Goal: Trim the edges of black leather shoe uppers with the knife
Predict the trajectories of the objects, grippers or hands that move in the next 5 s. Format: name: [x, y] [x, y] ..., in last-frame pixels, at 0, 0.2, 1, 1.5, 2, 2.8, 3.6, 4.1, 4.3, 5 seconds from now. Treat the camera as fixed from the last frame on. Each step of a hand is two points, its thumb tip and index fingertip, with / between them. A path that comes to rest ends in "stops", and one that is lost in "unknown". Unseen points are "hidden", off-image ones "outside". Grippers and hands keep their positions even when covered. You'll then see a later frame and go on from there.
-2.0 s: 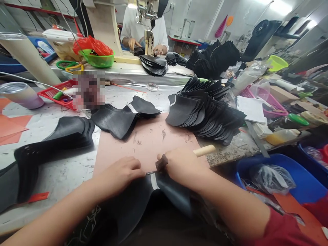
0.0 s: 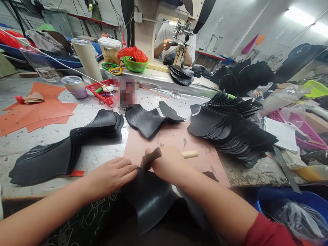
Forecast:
hammer with wooden handle: [167, 157] [164, 154] [196, 143] [219, 154] [221, 155] [222, 155] [222, 154] [237, 161] [227, 162] [229, 161]
black leather shoe upper: [167, 194] [167, 193] [174, 194] [74, 122] [75, 129] stops
black leather shoe upper: [156, 115] [156, 115] [156, 115] [156, 115] [156, 115] [162, 107] [166, 135] [183, 186] [181, 186] [181, 193]
left hand: [128, 178]/[139, 174] [126, 177]/[137, 176] [175, 182]/[170, 177] [96, 101]/[92, 112] [89, 106]/[84, 108] [169, 119]/[171, 118] [168, 113]/[166, 107] [193, 194]/[187, 183] [199, 174]/[189, 172] [196, 166]/[199, 167]
right hand: [154, 161]/[150, 162] [150, 161]/[148, 162] [191, 145]/[185, 146] [213, 159]/[206, 156] [214, 155]/[209, 153] [216, 153]/[212, 151] [217, 152]/[213, 150] [228, 160]/[220, 158] [219, 160]/[213, 159] [217, 157]/[211, 158]

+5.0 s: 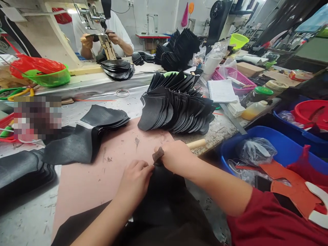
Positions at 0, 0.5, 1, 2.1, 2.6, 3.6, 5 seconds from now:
hammer with wooden handle: [174, 150] [173, 149] [171, 156] [160, 168] [157, 172] [150, 180] [125, 189]
black leather shoe upper: [138, 212] [136, 210] [134, 212] [128, 215] [127, 214] [128, 220] [125, 229]
left hand: [149, 171]/[154, 168] [147, 171]/[152, 171] [145, 176]/[149, 176] [129, 191]/[139, 193] [122, 197]/[133, 198] [109, 209]/[121, 208] [82, 222]/[96, 225]
right hand: [161, 154]/[160, 156] [164, 154]/[162, 155] [161, 158]/[159, 159] [150, 173]/[148, 176] [143, 180]/[142, 182] [135, 190]/[135, 192] [110, 208]/[110, 209]

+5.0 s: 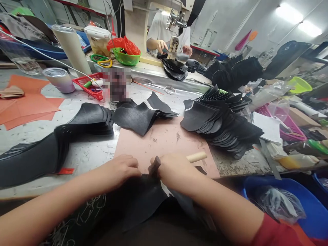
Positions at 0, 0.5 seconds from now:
hammer with wooden handle: [173, 163] [160, 162]
right hand: [159, 170]/[156, 172] [150, 170]/[146, 172]

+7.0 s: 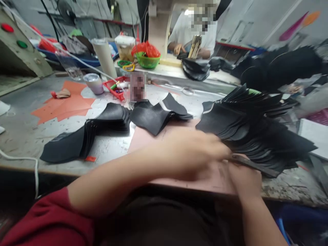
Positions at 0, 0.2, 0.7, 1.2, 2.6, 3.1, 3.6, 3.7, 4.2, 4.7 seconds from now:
hammer with wooden handle: [248, 164] [238, 162] [239, 161] hidden [245, 173] [247, 177] [238, 178] [233, 179] [226, 179] [218, 179]
black leather shoe upper: [161, 111] [159, 109] [178, 143] [186, 177] [195, 189] [194, 191] [189, 189] [188, 189] [185, 190] [184, 190]
left hand: [211, 170]/[211, 163] [171, 111]/[169, 108] [178, 147]/[180, 149] [200, 173]/[199, 173] [206, 171]/[205, 175] [203, 173]/[200, 177] [193, 172]/[194, 178] [192, 172]/[192, 179] [184, 173]/[187, 179] [177, 177]/[180, 180]
right hand: [230, 159]/[232, 157] [225, 157]/[224, 155] [228, 155]/[224, 154] unknown

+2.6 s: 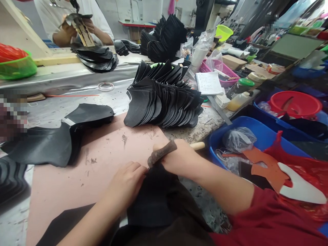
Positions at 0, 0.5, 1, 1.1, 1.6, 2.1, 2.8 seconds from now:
hammer with wooden handle: [172, 151] [172, 155] [166, 161] [163, 165] [158, 171] [151, 177] [136, 185]
black leather shoe upper: [131, 212] [130, 215] [126, 217] [126, 217] [123, 221] [120, 225] [115, 227]
left hand: [144, 174]/[148, 176] [141, 180]/[144, 182] [131, 188]/[139, 189] [129, 189]/[136, 192] [121, 198]/[132, 196] [113, 211]/[124, 207] [102, 212]/[116, 213]
right hand: [161, 155]/[158, 155] [156, 163]/[154, 165] [150, 170]/[149, 173] [149, 171]/[148, 174] [144, 179]/[141, 181] [134, 187]/[133, 190] [127, 194]/[126, 195]

